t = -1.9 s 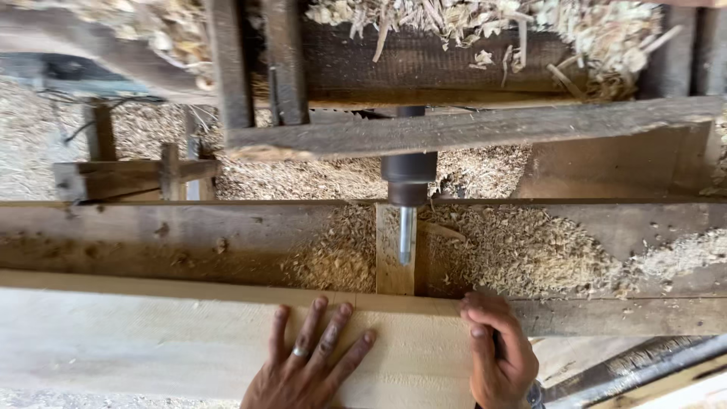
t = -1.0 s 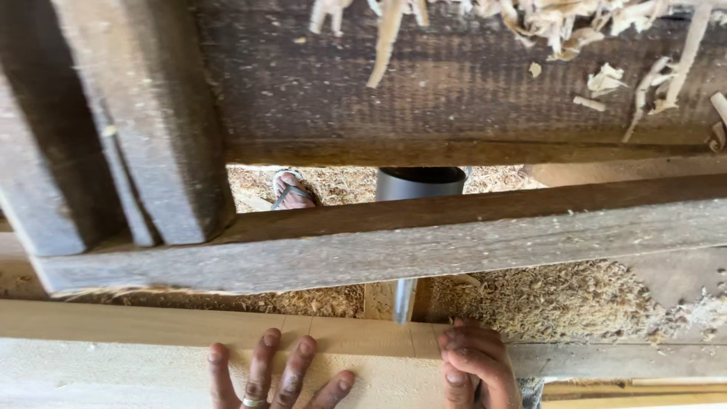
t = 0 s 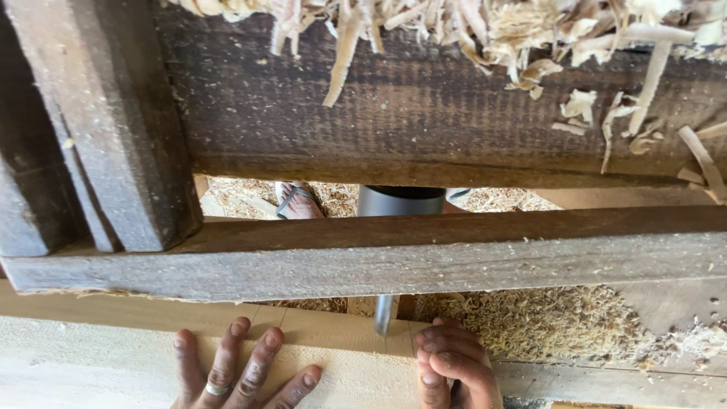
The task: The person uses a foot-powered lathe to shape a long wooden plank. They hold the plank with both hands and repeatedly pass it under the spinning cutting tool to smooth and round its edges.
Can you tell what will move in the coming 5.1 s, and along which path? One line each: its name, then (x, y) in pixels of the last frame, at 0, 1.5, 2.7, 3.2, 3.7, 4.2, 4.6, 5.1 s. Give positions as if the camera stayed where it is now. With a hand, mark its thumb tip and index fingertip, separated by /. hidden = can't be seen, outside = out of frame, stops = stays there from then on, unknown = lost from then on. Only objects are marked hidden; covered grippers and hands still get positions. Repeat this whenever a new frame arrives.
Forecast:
long pale wooden plank: (159, 358) outside outside outside outside outside outside outside
left hand: outside/(316, 361) outside outside outside outside/(329, 408) outside/(322, 407) outside/(327, 405) outside
right hand: (425, 357)/(436, 358) (423, 395)/(431, 383) (441, 321)/(450, 320) (431, 403)/(436, 399) outside/(442, 401) outside/(441, 386) (431, 396)/(445, 347) (437, 405)/(451, 408)

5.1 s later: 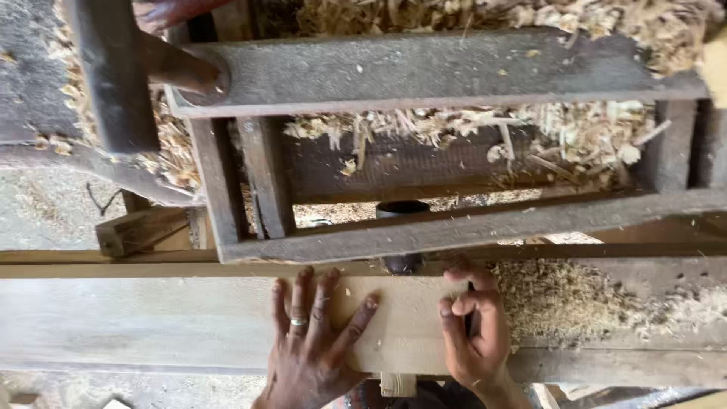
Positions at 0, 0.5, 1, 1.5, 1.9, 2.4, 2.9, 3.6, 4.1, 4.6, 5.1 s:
long pale wooden plank: (222, 320) (241, 324) (255, 308) (120, 373) outside outside outside (220, 348) (203, 351) (218, 358) (229, 386)
left hand: (389, 384)/(369, 306) (392, 378)/(391, 326) (388, 377)/(387, 317) outside/(381, 327) (105, 336)/(83, 300) (65, 336)/(43, 291) outside outside/(361, 362) (326, 383)/(365, 348) (326, 394)/(358, 359) outside/(355, 366)
right hand: (448, 313)/(457, 313) (439, 329)/(451, 328) (441, 323)/(445, 322) (459, 319)/(454, 312) (430, 341)/(442, 332) (409, 342)/(415, 332) (427, 364)/(432, 363) (450, 338)/(452, 343) (447, 337)/(449, 343) (442, 342)/(445, 336) (442, 358)/(445, 364)

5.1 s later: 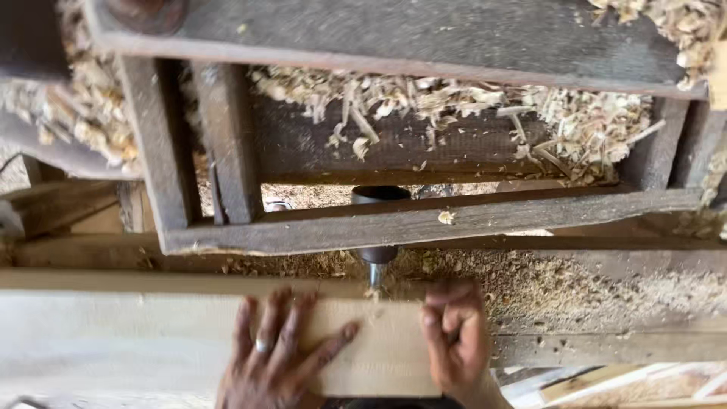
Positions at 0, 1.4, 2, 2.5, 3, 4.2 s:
long pale wooden plank: (204, 339) (186, 329) (174, 330) (171, 338) (180, 349) (185, 306)
left hand: (348, 379)/(345, 316) (317, 377)/(340, 334) (313, 355)/(343, 294) (350, 396)/(340, 307) (349, 397)/(349, 318) (337, 366)/(341, 301)
right hand: (431, 310)/(435, 315) (426, 312)/(427, 306) (420, 281)/(425, 290) (426, 285)/(431, 289) (429, 302)/(441, 315) (433, 292)/(452, 308)

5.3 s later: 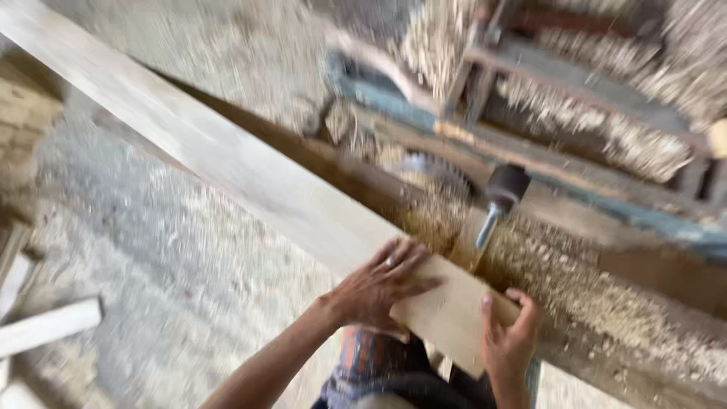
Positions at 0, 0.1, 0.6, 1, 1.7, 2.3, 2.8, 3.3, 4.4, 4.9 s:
long pale wooden plank: (256, 182) (225, 188) (252, 216) (285, 182) (361, 242) (368, 233) (366, 223) (358, 218) (360, 231) (365, 228)
left hand: (402, 335)/(435, 274) (359, 256)/(355, 241) (324, 198)/(324, 176) (346, 216)/(350, 212) (420, 313)/(431, 264) (421, 308)/(433, 269) (421, 306)/(436, 251) (420, 305)/(443, 240) (415, 312)/(435, 250) (416, 309)/(437, 244)
right hand: (488, 299)/(511, 293) (479, 314)/(496, 307) (497, 283)/(503, 279) (507, 291)/(518, 278) (498, 297)/(497, 296) (499, 291)/(502, 292) (499, 276)/(498, 273) (504, 263)/(503, 262) (489, 272)/(494, 273) (493, 266)/(498, 268)

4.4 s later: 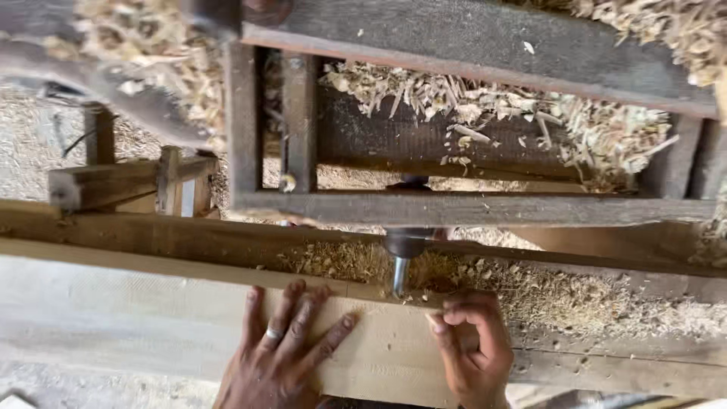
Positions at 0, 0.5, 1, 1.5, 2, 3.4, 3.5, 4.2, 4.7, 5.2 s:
long pale wooden plank: (210, 324) (216, 320) (205, 324) (201, 323) (209, 311) (225, 326) (195, 363) (205, 300) (196, 365) (228, 288)
left hand: (346, 400)/(350, 306) (346, 393)/(348, 303) (338, 395)/(335, 310) (357, 384)/(360, 292) (366, 386)/(365, 305) (360, 398)/(372, 319) (361, 408)/(373, 318) (364, 354)/(383, 269) outside/(382, 343) (356, 379)/(372, 305)
right hand: (438, 307)/(445, 306) (443, 301)/(450, 300) (430, 311)/(438, 303) (454, 290)/(462, 286) (465, 296)/(470, 297) (473, 347)/(483, 315) (472, 356)/(482, 319) (478, 300)/(478, 283) (471, 374)/(469, 357) (469, 356)/(463, 349)

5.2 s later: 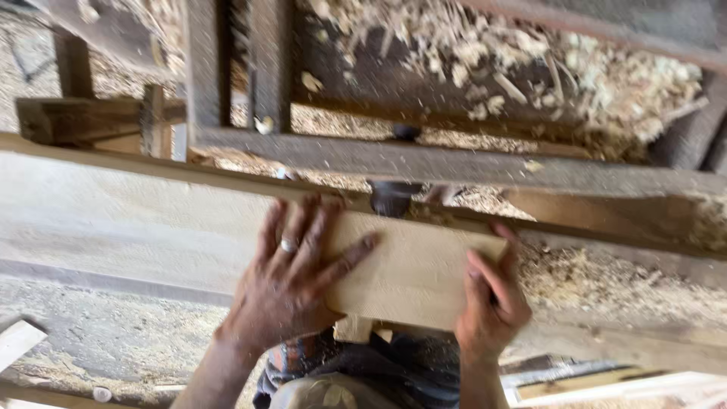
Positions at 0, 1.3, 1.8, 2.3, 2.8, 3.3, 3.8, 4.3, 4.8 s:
long pale wooden plank: (227, 236) (212, 272) (211, 277) (202, 273) (205, 284) (201, 268) (105, 263) outside outside
left hand: (351, 328)/(368, 257) (354, 341)/(353, 262) (352, 349)/(355, 266) (340, 331)/(368, 274) (358, 346)/(374, 277) (354, 358)/(370, 287) (359, 360)/(372, 279) (26, 213)/(49, 187) outside
right hand: (462, 311)/(457, 304) (464, 298)/(459, 292) (466, 291)/(468, 285) (475, 289)/(471, 286) (487, 290)/(484, 290) (487, 292)/(481, 293) (505, 288)/(494, 266) (454, 291)/(463, 270) (492, 306)/(499, 283)

